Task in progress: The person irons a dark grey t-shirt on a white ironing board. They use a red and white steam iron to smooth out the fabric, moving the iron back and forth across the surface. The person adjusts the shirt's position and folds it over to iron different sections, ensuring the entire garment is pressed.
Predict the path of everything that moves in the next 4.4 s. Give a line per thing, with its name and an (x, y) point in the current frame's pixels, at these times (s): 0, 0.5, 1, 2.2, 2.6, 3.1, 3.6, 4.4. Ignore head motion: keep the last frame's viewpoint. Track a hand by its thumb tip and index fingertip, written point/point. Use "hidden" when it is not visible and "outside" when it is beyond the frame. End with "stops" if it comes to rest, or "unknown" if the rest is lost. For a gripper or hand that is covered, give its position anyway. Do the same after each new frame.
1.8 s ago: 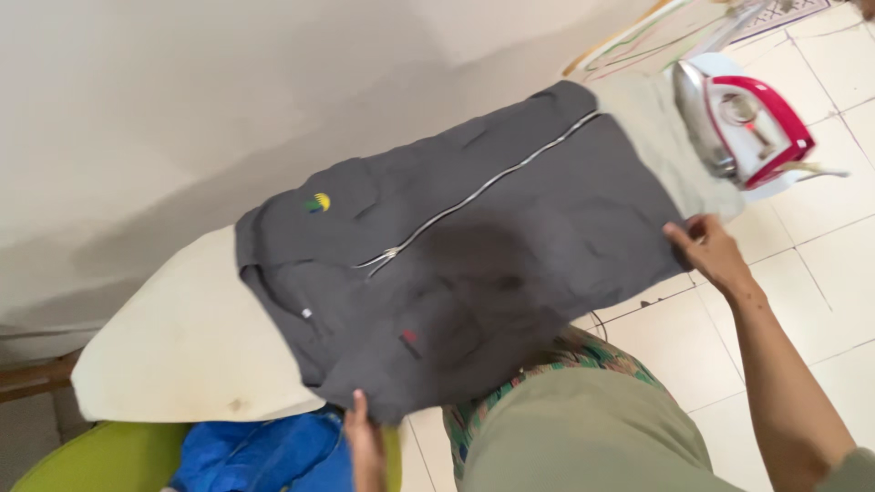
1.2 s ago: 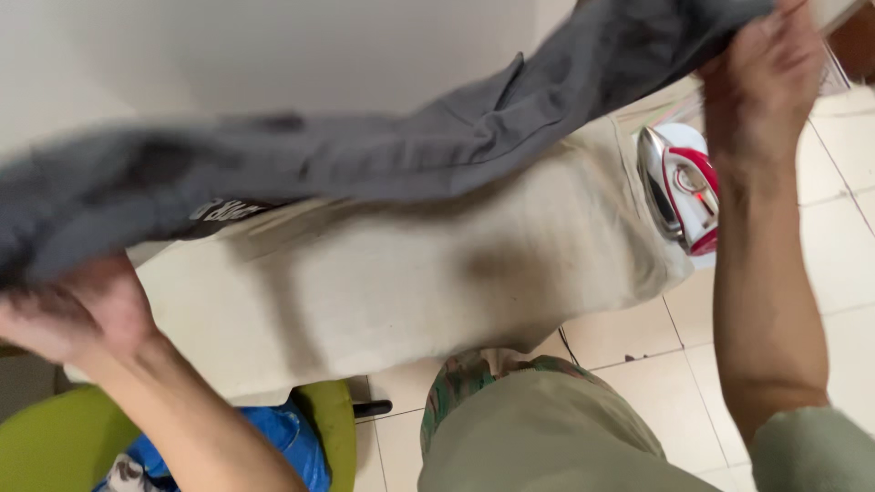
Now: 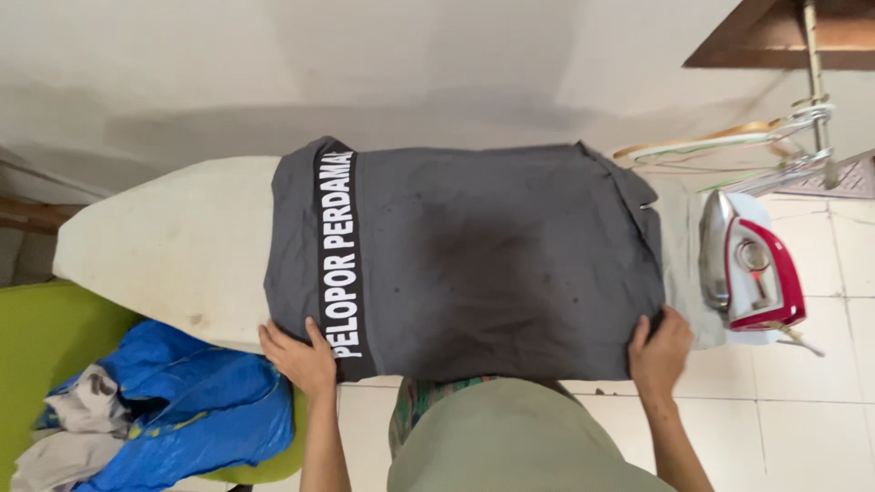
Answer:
dark grey zippered shirt with white lettering: (465, 262) (464, 257) (485, 194) (457, 250) (477, 243) (465, 241) (463, 238) (442, 244)
red and white iron: (749, 267) (749, 267) (749, 267) (567, 422) (253, 318) (214, 292) (165, 303) (170, 277)
left hand: (311, 319)/(271, 318) (266, 271)/(267, 265) (150, 183)/(157, 191) (273, 300)/(271, 304) (286, 223)/(275, 219) (283, 226)/(277, 222) (284, 225)/(280, 222) (290, 305)/(292, 312)
right hand: (642, 317)/(664, 305) (731, 276)/(727, 295) outside (652, 349)/(662, 363) (341, 283)/(380, 267) (318, 272)/(359, 260) (291, 291)/(328, 268) (230, 254)/(269, 243)

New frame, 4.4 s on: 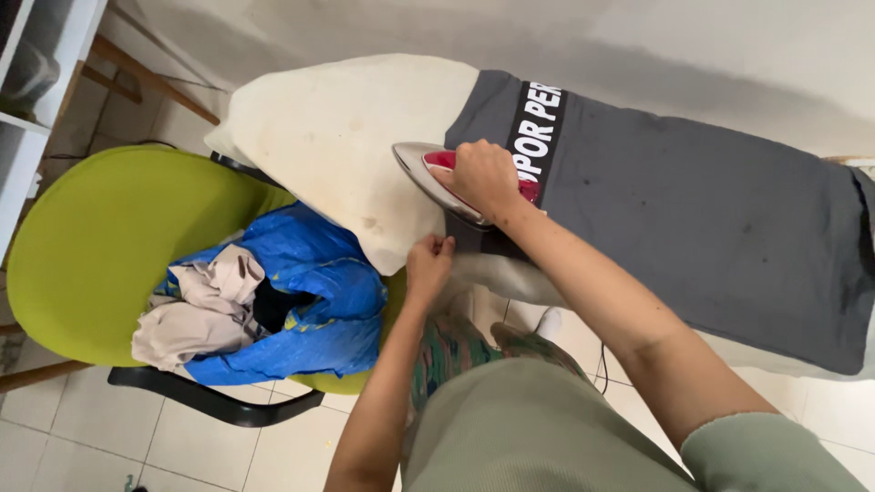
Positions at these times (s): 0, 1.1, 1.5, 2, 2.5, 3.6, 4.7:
dark grey zippered shirt with white lettering: (659, 219) (669, 212) (669, 212) (669, 212) (669, 212) (687, 228) (688, 239)
red and white iron: (462, 184) (499, 238) (567, 239) (555, 213) outside outside outside
left hand: (451, 238)/(445, 246) (358, 209)/(363, 214) (392, 206)/(396, 211) (418, 167)/(426, 166) (530, 211)/(518, 175) (596, 292)/(592, 298) (585, 310)/(558, 294)
right hand: (431, 170)/(468, 169) (463, 238)/(504, 220) (515, 242)/(554, 228) (469, 214)/(512, 209) (779, 260)/(811, 275) outside (729, 325)/(751, 319)

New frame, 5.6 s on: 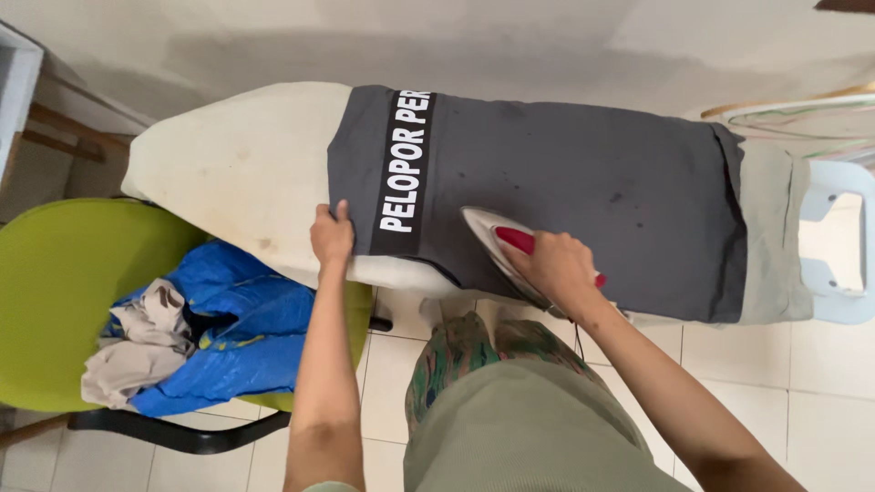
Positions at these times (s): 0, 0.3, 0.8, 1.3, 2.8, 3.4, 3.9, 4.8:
dark grey zippered shirt with white lettering: (540, 198) (535, 195) (538, 190) (540, 192) (536, 209) (487, 180) (525, 194) (525, 194)
red and white iron: (526, 257) (494, 242) (475, 239) (482, 250) (728, 274) (729, 267) (727, 262) (709, 286)
left hand: (337, 201)/(328, 211) (335, 205)/(335, 214) (336, 206)/(333, 213) (336, 205)/(335, 213) (568, 187)/(571, 163) (743, 150)/(729, 153) (626, 191)/(641, 179) (534, 226)/(533, 192)
right hand: (499, 242)/(534, 248) (470, 228)/(505, 236) (448, 229)/(486, 239) (457, 243)/(495, 250) (729, 247)/(746, 282) (736, 252)/(736, 279) (736, 239)/(741, 270) (717, 263)/(722, 295)

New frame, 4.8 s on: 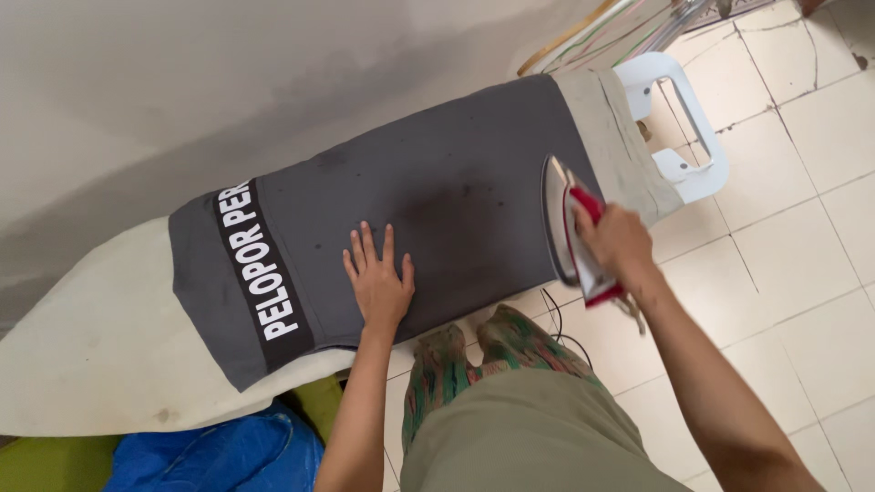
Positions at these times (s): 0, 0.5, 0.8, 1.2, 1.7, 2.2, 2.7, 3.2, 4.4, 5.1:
dark grey zippered shirt with white lettering: (390, 225) (390, 225) (390, 225) (390, 225) (390, 225) (390, 225) (398, 229) (384, 234) (364, 244) (366, 235)
red and white iron: (581, 230) (552, 193) (509, 262) (496, 226) (563, 204) (439, 266) (365, 273) (307, 287) (310, 334) (335, 265)
left hand: (406, 257)/(388, 227) (402, 258)/(383, 228) (401, 260)/(383, 229) (398, 262)/(380, 232) (398, 263)/(380, 234) (242, 320)/(223, 310) (200, 324)/(210, 329) (188, 314)/(200, 325) (179, 318)/(190, 332) (171, 291)/(184, 304)
right hand: (575, 209)/(597, 231) (544, 168)/(574, 189) (504, 244)/(528, 264) (488, 202)/(519, 216) (555, 179)/(586, 198) (415, 251)/(450, 258) (338, 263)/(379, 265) (279, 277)/(326, 276) (279, 338)/(324, 323) (306, 260)/(353, 248)

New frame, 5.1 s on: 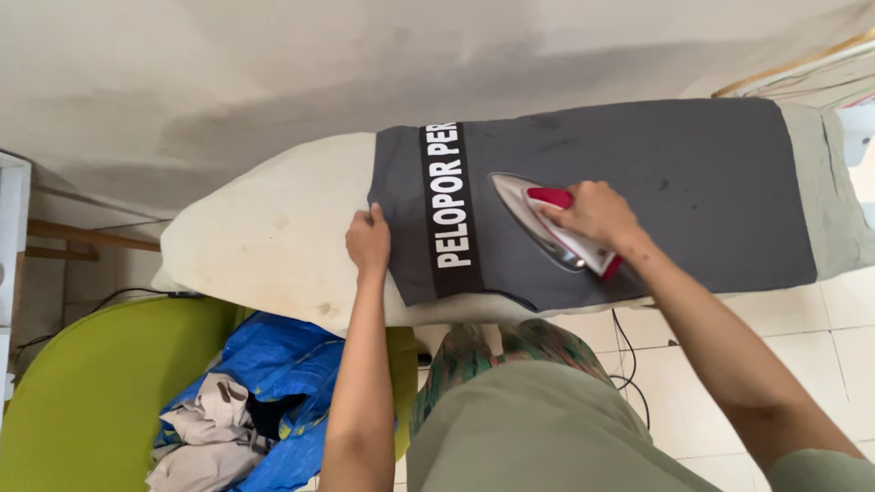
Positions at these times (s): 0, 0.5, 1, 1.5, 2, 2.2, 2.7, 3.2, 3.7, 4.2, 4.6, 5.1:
red and white iron: (556, 223) (470, 196) (417, 176) (420, 204) (418, 233) (399, 226) (419, 243) (403, 211) (414, 236) (422, 218) (505, 210) (693, 202)
left hand: (376, 204)/(375, 220) (373, 182)/(377, 194) (379, 192)/(375, 196) (373, 204)/(369, 203) (342, 215)/(341, 214) (341, 217)/(340, 216) (343, 215)/(342, 214) (343, 213)/(342, 212) (344, 212)/(344, 211) (359, 200)/(358, 195) (412, 205)/(396, 185) (415, 206)/(398, 187)
right hand: (538, 210)/(572, 213) (443, 184)/(479, 188) (388, 161)/(424, 163) (393, 185)/(430, 191) (396, 210)/(426, 245) (374, 195)/(399, 231) (404, 218)/(431, 251) (385, 175)/(396, 205) (394, 214)/(413, 242) (398, 192)/(425, 207) (490, 189)/(516, 201) (687, 172)/(709, 196)

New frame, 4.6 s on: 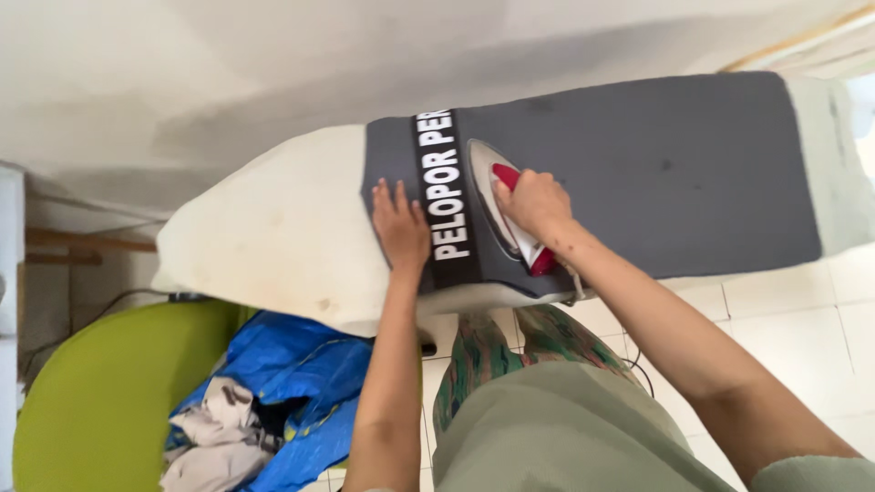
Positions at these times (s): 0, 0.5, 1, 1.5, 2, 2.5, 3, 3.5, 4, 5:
red and white iron: (511, 205) (707, 188) (809, 190) (719, 245) (598, 264) (778, 248) (701, 259) (562, 257) (557, 249) (707, 225)
left hand: (415, 204)/(397, 184) (418, 205)/(399, 186) (395, 221)/(381, 231) (378, 227)/(379, 241) (381, 226)/(382, 242) (386, 225)/(385, 241) (385, 226)/(386, 242) (391, 219)/(391, 234) stops
right hand: (495, 184)/(522, 196) (700, 157)/(724, 180) (806, 169)/(840, 180) (696, 250)/(728, 255) (573, 274)/(610, 267) (770, 238)/(797, 255) (681, 266)/(710, 256) (534, 261)/(573, 257) (537, 255)/(569, 249) (693, 210)/(723, 216)

